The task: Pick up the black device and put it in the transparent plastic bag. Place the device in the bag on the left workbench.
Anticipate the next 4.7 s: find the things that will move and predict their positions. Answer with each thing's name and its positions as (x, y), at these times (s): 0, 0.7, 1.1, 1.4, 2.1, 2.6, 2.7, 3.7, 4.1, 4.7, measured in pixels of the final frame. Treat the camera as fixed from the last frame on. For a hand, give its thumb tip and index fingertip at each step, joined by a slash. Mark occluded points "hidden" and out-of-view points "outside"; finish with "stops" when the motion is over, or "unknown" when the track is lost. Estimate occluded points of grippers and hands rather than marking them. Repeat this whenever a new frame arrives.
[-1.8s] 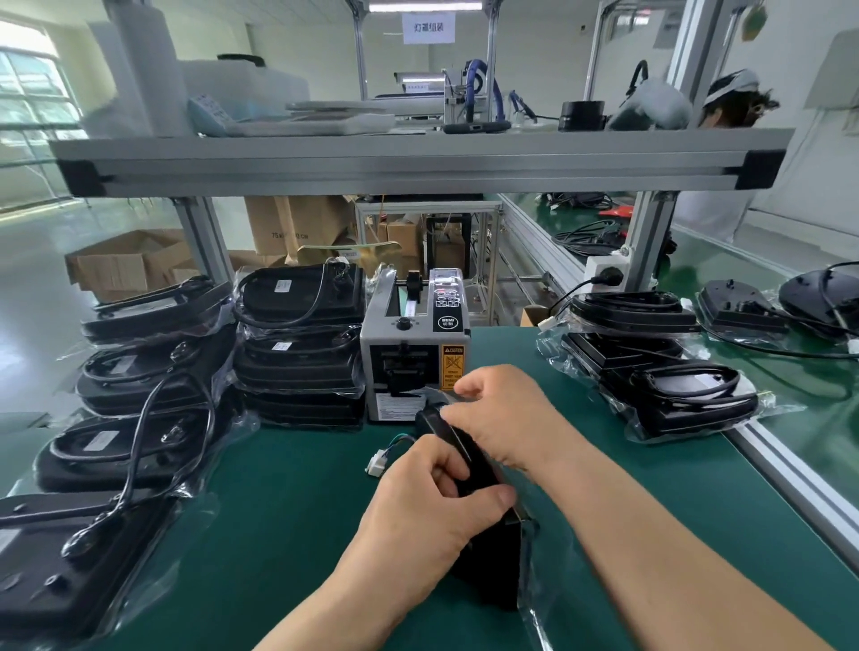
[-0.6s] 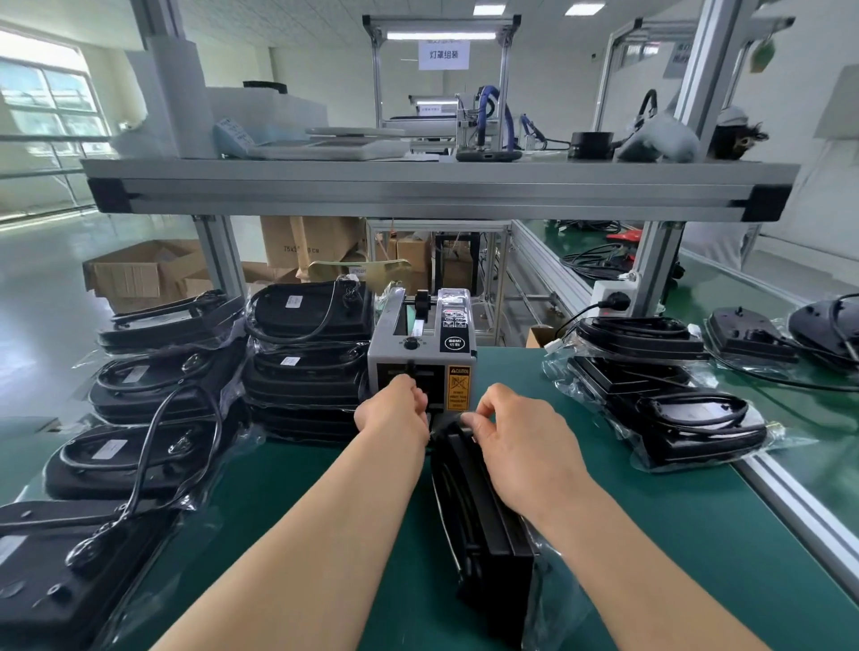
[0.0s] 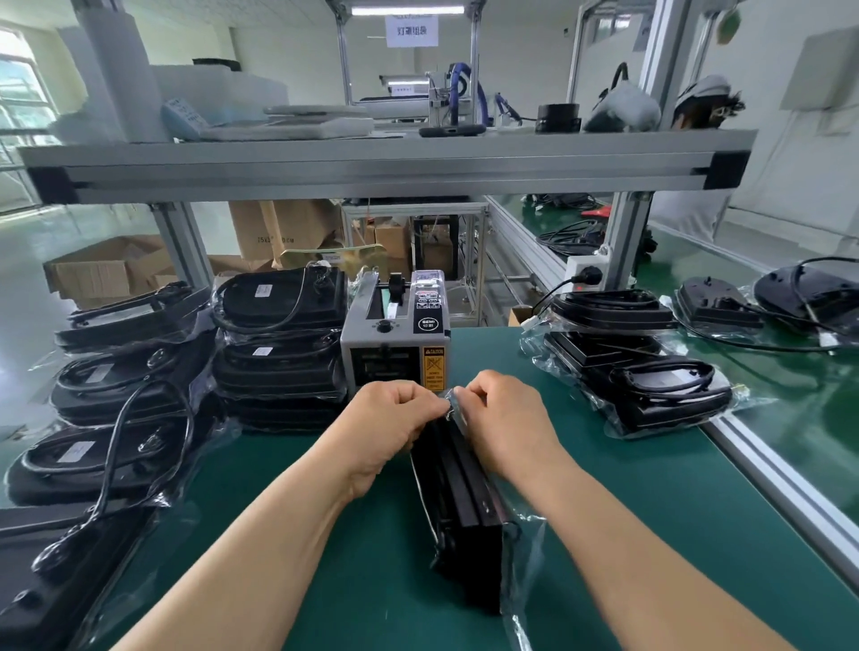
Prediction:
black device with cable in clear plastic: (463, 507) (460, 509) (461, 510) (460, 510) (463, 513) (461, 553) (479, 554) outside outside (73, 437)
left hand: (450, 402)/(443, 420) (446, 410)/(442, 422) (449, 411)/(441, 424) (450, 411)/(439, 418) (454, 398)/(439, 405) (400, 485)/(427, 450) (372, 468)/(383, 441) outside (23, 419)/(22, 420) (249, 392)/(236, 363)
right hand: (454, 387)/(464, 408) (453, 389)/(460, 406) (452, 389)/(462, 408) (451, 390)/(461, 408) (456, 388)/(462, 411) (431, 471)/(426, 432) (465, 489)/(420, 470) (96, 420)/(97, 400) (86, 450)/(159, 418) (344, 425)/(351, 405)

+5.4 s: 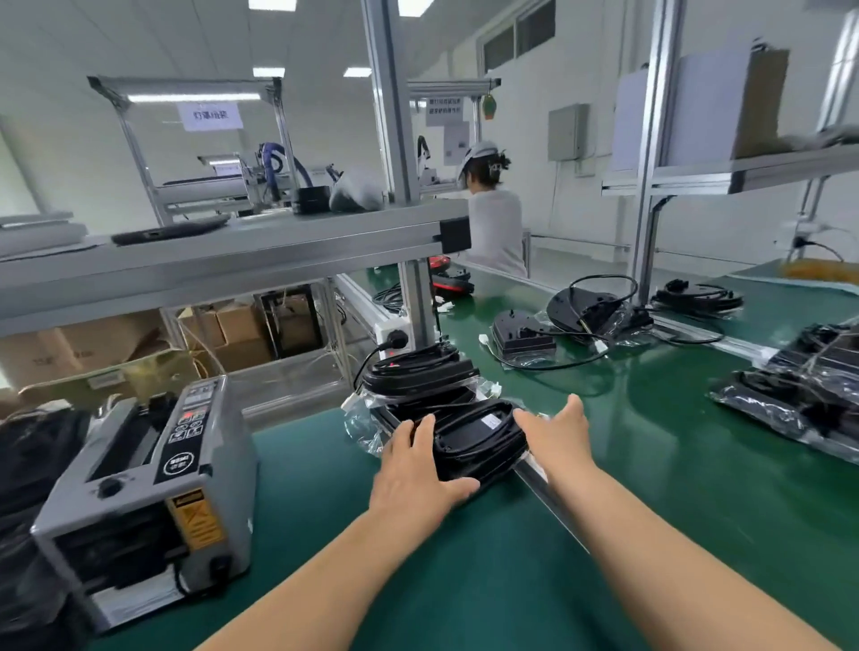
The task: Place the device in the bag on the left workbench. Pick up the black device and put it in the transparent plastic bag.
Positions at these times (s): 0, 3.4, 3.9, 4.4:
black device with cable in clear plastic: (472, 443) outside outside outside
left hand: (475, 475)/(425, 406) (68, 589)/(87, 593) (141, 532)/(125, 548) (98, 545)/(84, 561)
right hand: (516, 411)/(568, 399) outside/(208, 582) outside/(197, 605) outside/(175, 628)

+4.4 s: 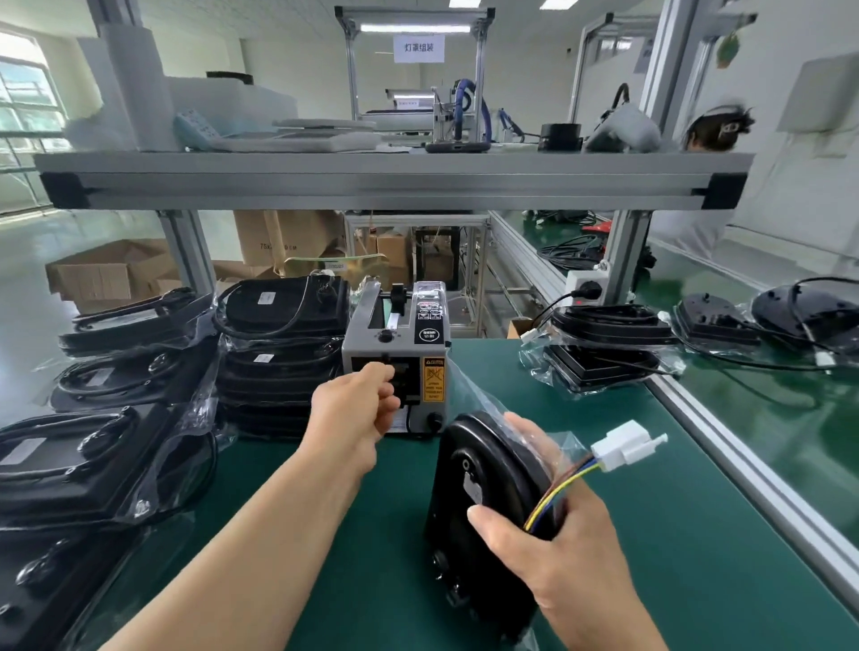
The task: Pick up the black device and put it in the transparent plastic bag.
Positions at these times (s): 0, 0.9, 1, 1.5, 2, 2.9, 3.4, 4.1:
black device with cable in clear plastic: (490, 521) (479, 540) (480, 538) (480, 541) (480, 537) (430, 469) (440, 491) (458, 485)
left hand: (390, 371)/(387, 376) (475, 447)/(462, 451) (477, 457)/(460, 455) (473, 449)/(461, 455) (464, 455)/(454, 422) (455, 462)/(430, 394) (480, 572)/(442, 469) (386, 375)/(386, 388)
right hand: (464, 528)/(490, 429) (492, 449)/(520, 424) (450, 499)/(508, 410) (450, 515)/(489, 426) (439, 516)/(482, 433) (409, 553)/(449, 423) (428, 595)/(475, 473) (521, 488)/(488, 476)

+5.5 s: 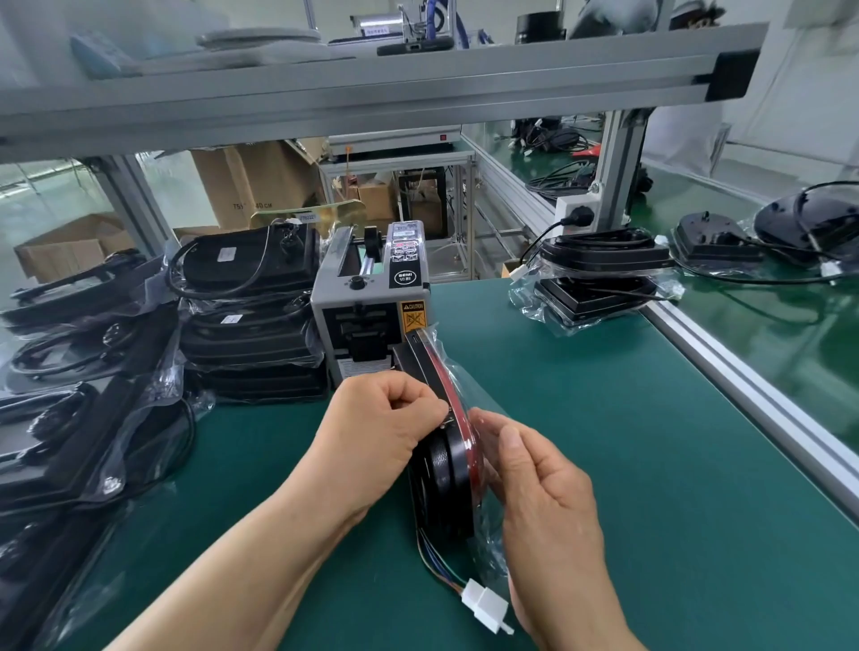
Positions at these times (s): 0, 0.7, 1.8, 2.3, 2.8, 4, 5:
black device with cable in clear plastic: (440, 440) (436, 441) (441, 439) (448, 435) (457, 465) (454, 469) (432, 437)
left hand: (445, 402)/(443, 416) (450, 403)/(446, 411) (472, 419)/(439, 393) (357, 329)/(357, 339) (355, 326)/(347, 333) (415, 355)/(403, 367) (424, 365)/(425, 342)
right hand: (500, 431)/(464, 420) (499, 431)/(462, 419) (419, 345)/(440, 378) (415, 367)/(415, 372) (412, 397)/(408, 394) (408, 403)/(407, 392) (429, 419)/(420, 349)

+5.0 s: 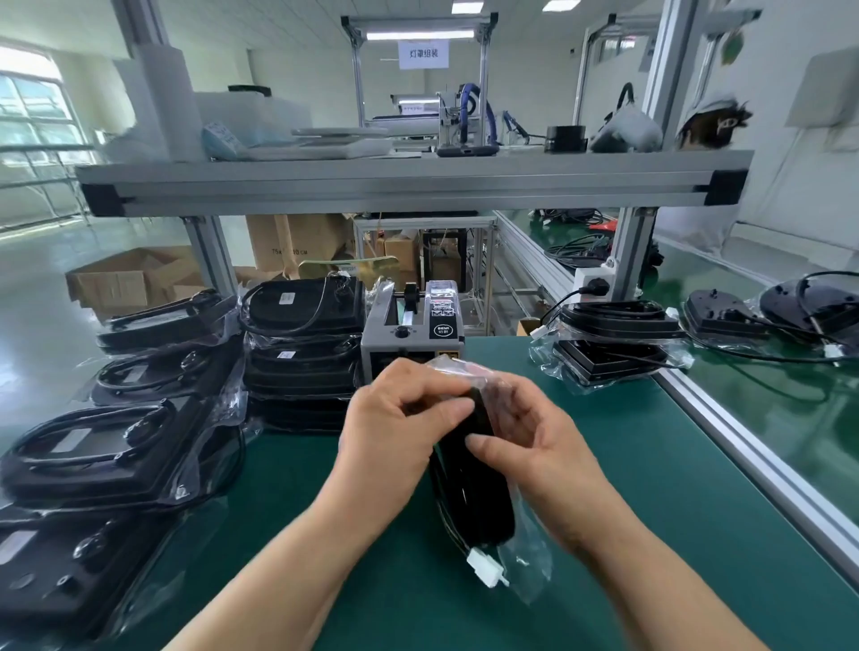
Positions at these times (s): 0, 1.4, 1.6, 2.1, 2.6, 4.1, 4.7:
black device with cable in clear plastic: (472, 467) (521, 478) (505, 482) (494, 479) (516, 459) (478, 476) (478, 476)
left hand: (471, 405)/(473, 385) (511, 442)/(526, 428) (493, 399)/(507, 361) (535, 366)/(530, 368) (388, 385)/(394, 392) (477, 420)/(465, 438) (477, 422)/(464, 436)
right hand: (468, 453)/(464, 392) (507, 469)/(540, 421) (509, 474)/(524, 427) (491, 464)/(505, 417) (582, 404)/(541, 390) (519, 431)/(484, 430) (513, 431)/(480, 432)

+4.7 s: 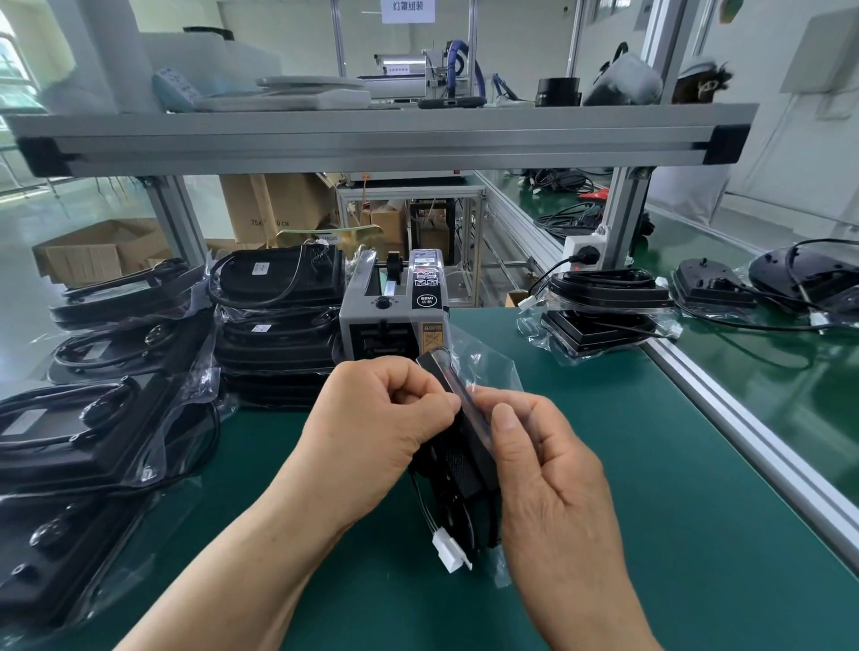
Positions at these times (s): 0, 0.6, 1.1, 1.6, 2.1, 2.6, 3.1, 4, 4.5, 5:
black device with cable in clear plastic: (459, 454) (462, 454) (454, 459) (454, 471) (444, 469) (455, 469) (459, 467) (462, 482) stops
left hand: (459, 396)/(446, 412) (457, 378)/(429, 355) (478, 454)/(475, 377) (489, 496)/(474, 404) (486, 537)/(446, 437) (373, 360)/(380, 364) (384, 346)/(378, 345) (477, 462)/(467, 472) (474, 464)/(452, 470) (472, 448)/(463, 407)
right hand: (497, 405)/(462, 407) (502, 414)/(464, 407) (505, 444)/(475, 434) (461, 475)/(497, 449) (511, 477)/(483, 424) (502, 471)/(490, 434) (508, 464)/(495, 430) (497, 468)/(475, 443) stops

